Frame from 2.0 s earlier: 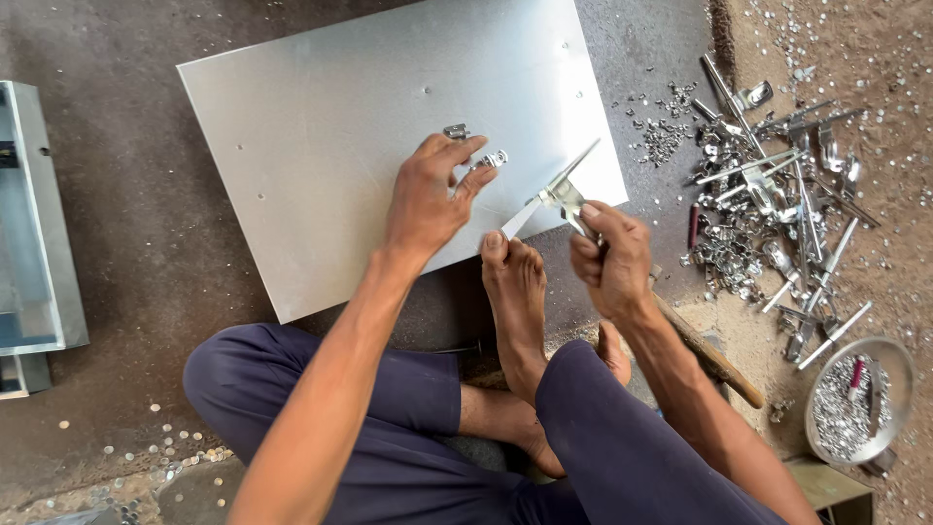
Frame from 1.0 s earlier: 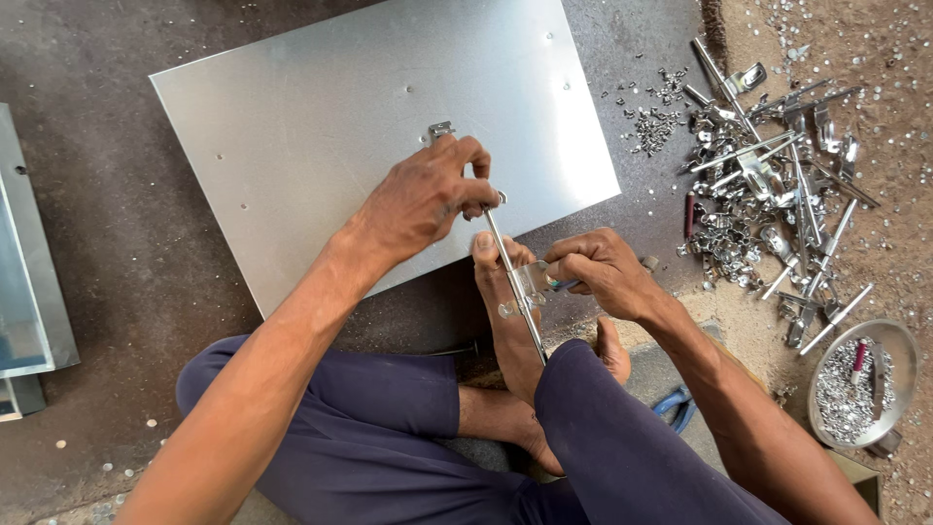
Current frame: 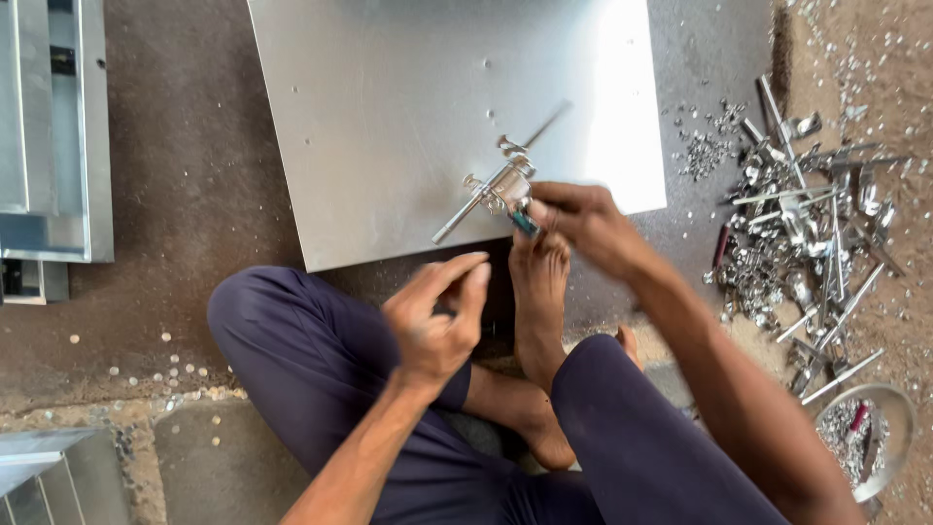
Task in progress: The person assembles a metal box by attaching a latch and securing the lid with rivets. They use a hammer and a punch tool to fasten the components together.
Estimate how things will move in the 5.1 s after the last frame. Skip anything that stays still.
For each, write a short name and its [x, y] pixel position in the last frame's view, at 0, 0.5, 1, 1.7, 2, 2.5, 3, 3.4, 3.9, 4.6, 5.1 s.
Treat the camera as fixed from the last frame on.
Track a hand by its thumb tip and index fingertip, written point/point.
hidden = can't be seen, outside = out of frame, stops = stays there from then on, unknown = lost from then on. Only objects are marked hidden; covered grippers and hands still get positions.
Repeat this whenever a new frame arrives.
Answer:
latch rod with hasp: [504, 181] [474, 194] [474, 195] [482, 197] [479, 206] [479, 206] [471, 192] stops
small metal guide bracket: [515, 153] [470, 172] [468, 173] [481, 144] [468, 145] [468, 145] [459, 128] stops
small metal guide bracket: [483, 191] [477, 215] [480, 213] [480, 219] [471, 217] stops
small metal latch catch: [523, 213] [518, 195] stops
maroon marker pen: [720, 245] [720, 245] [720, 245] [720, 245] [720, 245] [726, 220] [503, 216] [496, 216] [472, 221] [492, 122] [472, 123]
left hand: [481, 251]/[478, 233] [463, 232]/[461, 216] [463, 225]/[460, 213] [475, 135]/[446, 112] [440, 140]/[393, 101] [440, 179]/[404, 98] [474, 193]/[456, 106] [476, 193]/[458, 112] stops
right hand: [534, 206]/[526, 189] [513, 217]/[499, 187] [521, 205]/[494, 184] [525, 215]/[498, 184] [641, 188]/[647, 175] [713, 233]/[732, 218] [497, 217]/[493, 206] [495, 223]/[489, 208] [468, 224]/[463, 213] [491, 123]/[490, 114] [474, 127]/[471, 117]

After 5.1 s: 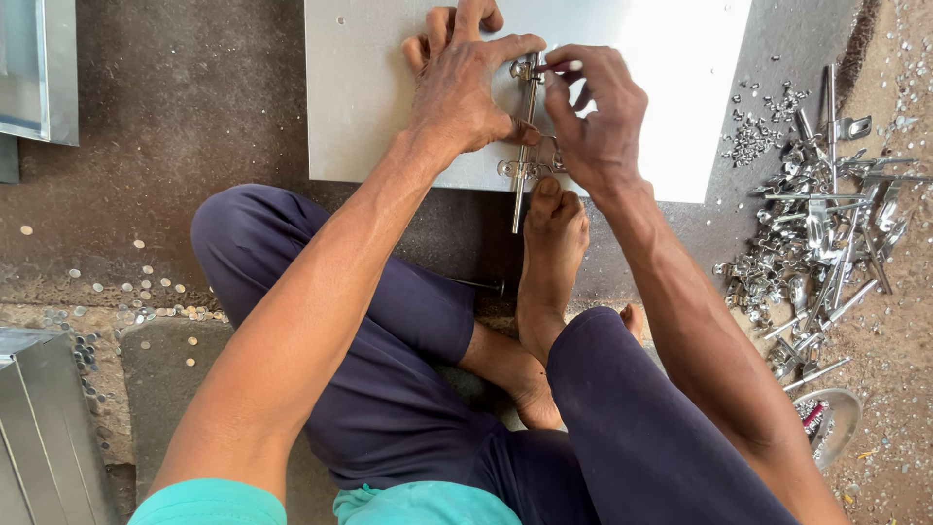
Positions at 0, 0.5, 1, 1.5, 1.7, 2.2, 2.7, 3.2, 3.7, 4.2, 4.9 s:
sheet metal box lid: [522, 61] [522, 61] [522, 61] [522, 61] [522, 61] [522, 61] [522, 61] [522, 61] [566, 84] [568, 91] [587, 73]
latch rod with hasp: [528, 144] [526, 143] [532, 145] [525, 152] [528, 148] [526, 152] [517, 143] [426, 219] [485, 224] stops
small metal guide bracket: [531, 71] [531, 70] [542, 72] [547, 69] [547, 69] [547, 69] [533, 73] [489, 168] [459, 235] stops
small metal latch catch: [572, 162] [572, 162] [572, 162] [578, 156] [579, 151] [580, 162] [569, 161] [661, 225] [685, 221] stops
maroon marker pen: [558, 66] [567, 73] [623, 170] [605, 184] [600, 175] [604, 162] [617, 255] [636, 258] [658, 229] stops
round-headed steel punch: [478, 284] [478, 284] [478, 284] [478, 284] [478, 284] [478, 284] [478, 284] [478, 284] [478, 284] [478, 284] [528, 154]
left hand: [532, 145]/[540, 53] [532, 145]/[539, 54] [540, 132]/[512, 67] [572, 179]/[577, 145] [571, 176]/[575, 149] [566, 179]/[573, 154] [545, 147]/[537, 64] [476, 269]/[504, 248] [422, 106]/[442, 113] [440, 176]/[452, 164] [546, 175]/[548, 170]
right hand: [555, 70]/[555, 57] [560, 81]/[565, 62] [619, 164]/[600, 165] [604, 184]/[609, 169] [601, 191]/[605, 174] [600, 168]/[603, 154] [619, 273]/[628, 250] [656, 232]/[664, 227] [764, 172]/[753, 202] [716, 206]/[706, 207] [712, 374]/[708, 374]

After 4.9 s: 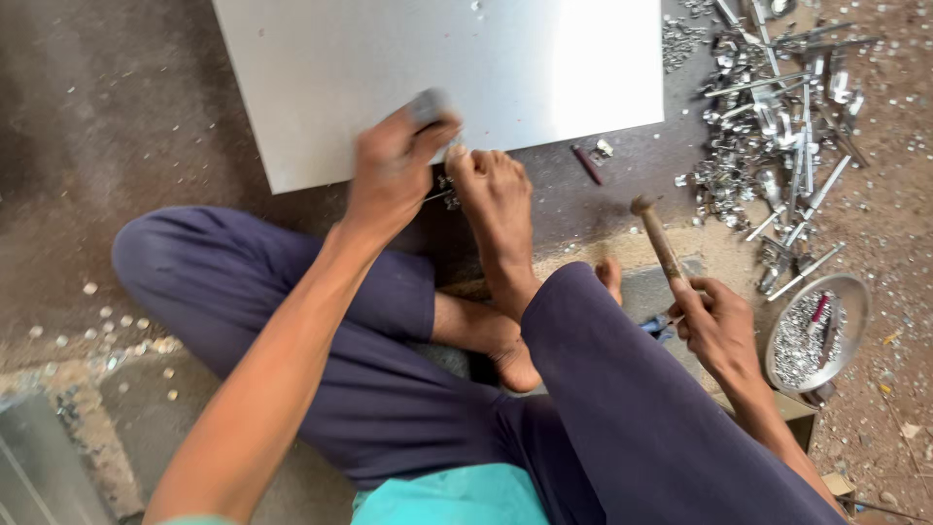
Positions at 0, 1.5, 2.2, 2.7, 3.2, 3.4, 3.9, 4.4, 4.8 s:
sheet metal box lid: [445, 44] [445, 44] [445, 44] [445, 44] [445, 44] [445, 44] [445, 44] [462, 6] [452, 33]
wooden-handled hammer: [663, 255] [656, 169] [678, 159] [693, 156] [710, 136] [705, 142] [732, 165] [745, 38] [530, 106]
round-headed steel punch: [432, 114] [501, 104] [512, 59] [553, 54] [547, 64] [551, 80] [558, 73] [224, 60] outside
left hand: [443, 126]/[446, 121] [504, 118]/[500, 102] [527, 78]/[529, 68] [553, 81]/[550, 66] [554, 88]/[552, 77] [552, 97]/[553, 82] [550, 95]/[553, 86] [262, 95]/[248, 78] [385, 10]/[391, 1]
right hand: [679, 286]/[680, 288] [662, 279]/[654, 258] [658, 253]/[638, 243] [676, 235]/[669, 210] [675, 235]/[663, 219] [684, 262]/[672, 253] [679, 256]/[668, 251] [662, 125]/[691, 126] [557, 194]/[556, 184]

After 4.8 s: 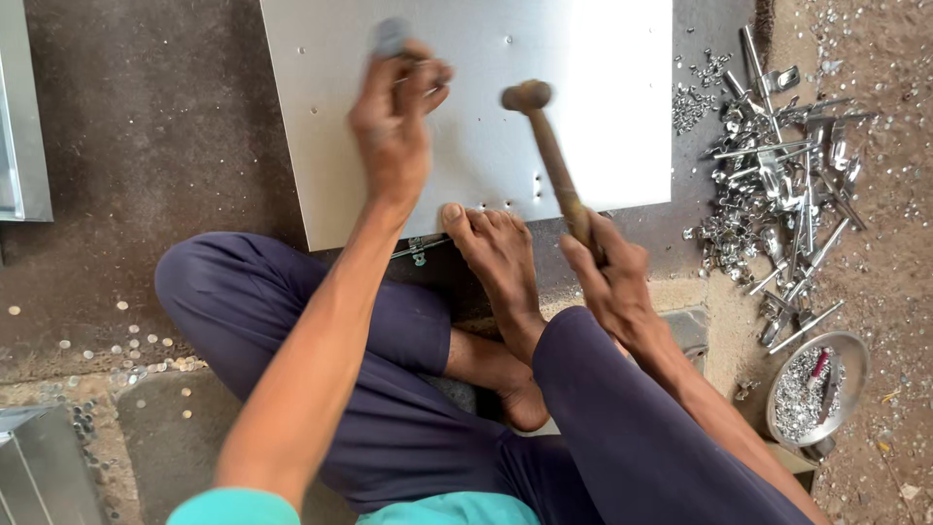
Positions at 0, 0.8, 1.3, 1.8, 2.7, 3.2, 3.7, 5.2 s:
sheet metal box lid: [469, 88] [469, 88] [469, 88] [469, 88] [483, 71] [469, 68] stops
latch rod with hasp: [423, 246] [423, 246] [423, 246] [423, 246] [423, 246] [438, 257] [446, 250] [337, 264]
small metal guide bracket: [417, 251] [417, 251] [417, 251] [417, 251] [417, 251] [400, 259] [382, 267] hidden
wooden-handled hammer: [553, 160] [571, 137] [669, 120] [612, 128] [655, 296] stops
round-headed steel punch: [392, 44] [497, 78] [514, 51] [527, 67] [475, 283] hidden hidden hidden
left hand: [423, 73]/[428, 64] [503, 93]/[498, 81] [514, 80]/[518, 81] [531, 88]/[529, 81] [419, 245]/[409, 209] [435, 301]/[445, 254] [393, 275]/[396, 231] [386, 252]/[360, 215]
right hand: [574, 240]/[574, 230] [613, 224]/[610, 203] [645, 233]/[644, 231] [631, 226]/[634, 207] [604, 213]/[596, 193] [716, 133]/[723, 129] [724, 109]/[724, 107] [609, 120]/[606, 120]

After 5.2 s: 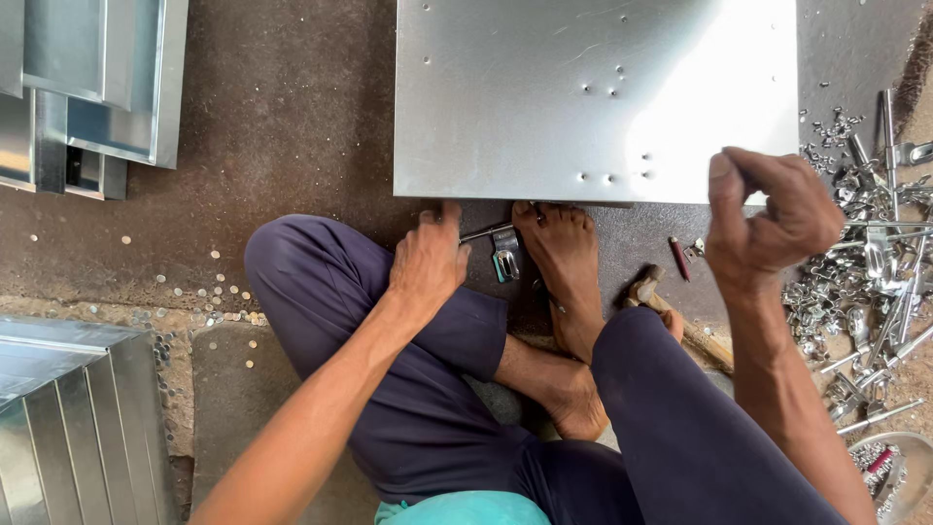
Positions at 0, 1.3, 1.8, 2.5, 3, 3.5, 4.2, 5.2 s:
sheet metal box lid: [595, 76] [595, 76] [595, 76] [595, 76] [595, 76] [602, 58] [562, 64] [509, 49]
small metal guide bracket: hidden [534, 209] [587, 221] [611, 208] [607, 182] hidden hidden hidden
left hand: [465, 244]/[449, 204] [537, 238]/[540, 214] [585, 248]/[586, 227] [586, 214]/[589, 203] [588, 177]/[589, 177] [511, 250]/[513, 191] [580, 173]/[571, 177] [541, 176]/[535, 181]
right hand: [732, 161]/[728, 160] [607, 241]/[608, 227] [617, 238]/[620, 221] [630, 204]/[633, 199] [626, 171]/[627, 156] [654, 183]/[663, 182] [649, 172]/[611, 180] [689, 168]/[687, 163]

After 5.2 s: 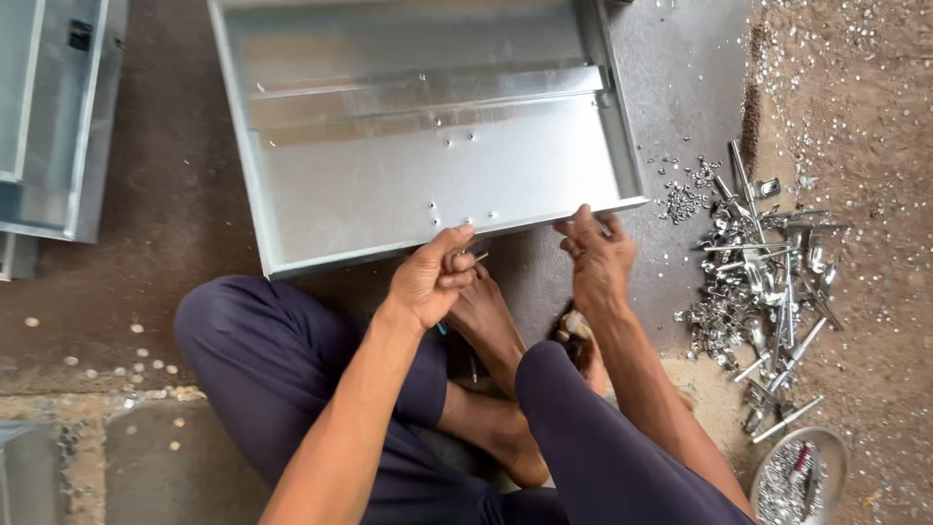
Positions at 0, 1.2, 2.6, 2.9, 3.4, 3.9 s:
sheet metal box lid: [430, 124] [444, 119] [496, 104] [524, 121] [525, 139] [526, 134]
wooden-handled hammer: [612, 357] [539, 227] [639, 143] [600, 236] [583, 234] [787, 400]
left hand: [467, 230]/[462, 235] [473, 212]/[455, 193] [515, 209]/[502, 202] [511, 204]/[487, 178] [506, 210]/[488, 183] [499, 210]/[473, 181]
right hand: [591, 217]/[591, 213] [575, 301]/[585, 319] [594, 224]/[607, 221] [612, 317]/[596, 324] [606, 298]/[605, 319] [598, 309]/[604, 327]

